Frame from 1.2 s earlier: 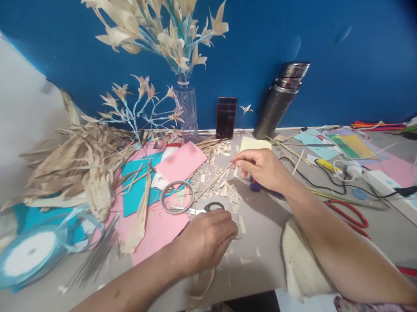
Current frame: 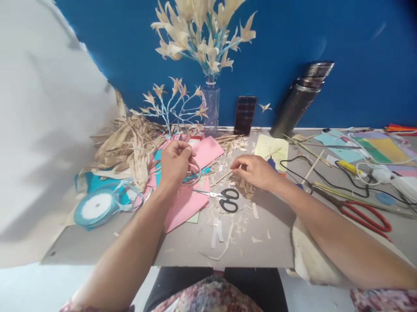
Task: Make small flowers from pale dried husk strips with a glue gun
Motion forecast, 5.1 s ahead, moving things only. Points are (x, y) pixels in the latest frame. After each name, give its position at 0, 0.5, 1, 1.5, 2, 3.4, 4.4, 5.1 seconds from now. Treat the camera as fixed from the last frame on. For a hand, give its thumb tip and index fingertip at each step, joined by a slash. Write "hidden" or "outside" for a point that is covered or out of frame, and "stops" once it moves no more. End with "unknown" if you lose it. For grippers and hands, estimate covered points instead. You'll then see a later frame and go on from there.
thin pale husk strip: hidden hidden hidden (228, 173) (230, 174) (237, 167) (212, 153) (227, 168)
left hand: (192, 150)/(191, 150) (197, 155)/(196, 155) (212, 162)/(208, 163) (227, 171)/(221, 172) (228, 172)/(222, 172) (226, 173)/(222, 181) (216, 155)/(211, 161) (224, 174)/(223, 175)
right hand: (235, 171)/(232, 172) (212, 173)/(213, 173) (233, 171)/(233, 175) (236, 177)/(235, 179) (236, 178)/(237, 183) (251, 159)/(250, 163) (244, 172)/(242, 173) (252, 193)/(252, 197)

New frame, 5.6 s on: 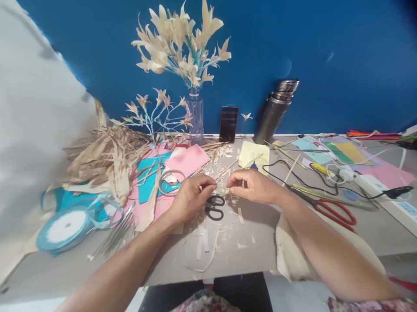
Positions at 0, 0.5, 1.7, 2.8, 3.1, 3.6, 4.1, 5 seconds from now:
left hand: (214, 187)/(218, 191) (217, 187)/(216, 189) (219, 187)/(214, 185) (217, 188)/(216, 187) (220, 186)/(213, 185) (219, 183)/(211, 185) (217, 184)/(219, 184) (216, 182)/(212, 185)
right hand: (232, 190)/(230, 191) (228, 184)/(225, 187) (219, 185)/(219, 188) (220, 188)/(220, 192) (220, 190)/(219, 193) (217, 185)/(219, 185) (218, 186)/(218, 181) (222, 185)/(218, 181)

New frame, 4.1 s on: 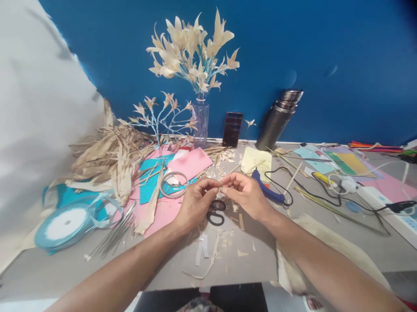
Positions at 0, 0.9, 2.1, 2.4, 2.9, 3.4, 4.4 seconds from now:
left hand: (220, 189)/(222, 188) (219, 186)/(215, 189) (219, 191)/(219, 199) (215, 185)/(214, 190) (219, 192)/(217, 197) (222, 194)/(218, 199) (223, 191)/(219, 193)
right hand: (221, 190)/(221, 185) (225, 190)/(221, 186) (228, 195)/(227, 190) (227, 192)/(225, 190) (232, 183)/(225, 184) (227, 191)/(221, 194) (224, 190)/(222, 193)

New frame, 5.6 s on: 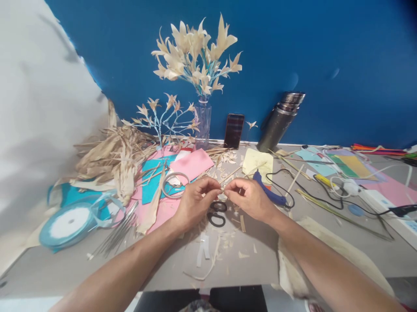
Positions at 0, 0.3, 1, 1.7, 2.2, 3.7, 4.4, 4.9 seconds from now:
left hand: (222, 190)/(221, 190) (223, 191)/(222, 182) (224, 189)/(225, 186) (222, 186)/(225, 183) (225, 189)/(228, 182) (223, 191)/(219, 194) (223, 188)/(218, 202) (222, 195)/(221, 203)

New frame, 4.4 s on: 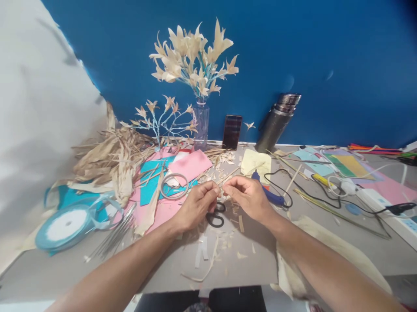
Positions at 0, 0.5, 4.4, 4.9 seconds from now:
left hand: (221, 188)/(217, 203) (220, 195)/(220, 204) outside unknown
right hand: (224, 188)/(224, 193) (226, 185)/(232, 197) unknown

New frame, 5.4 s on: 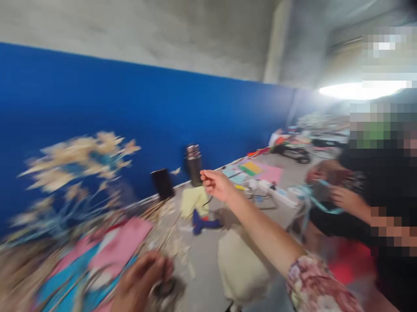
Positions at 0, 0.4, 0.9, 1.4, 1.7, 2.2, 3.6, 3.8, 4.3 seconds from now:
left hand: (169, 251)/(169, 268) (149, 251)/(149, 258) (155, 253)/(156, 261) (155, 253)/(152, 250) (149, 251)/(147, 250) (151, 251)/(149, 253) (144, 251)/(141, 253) stops
right hand: (205, 174)/(205, 174) (145, 254)/(143, 252) (153, 252)/(151, 255) (152, 251)/(153, 247) (173, 192)/(175, 192) (205, 226)/(207, 222) (164, 217)/(167, 212) (167, 216)/(166, 211) (157, 251)/(143, 235)

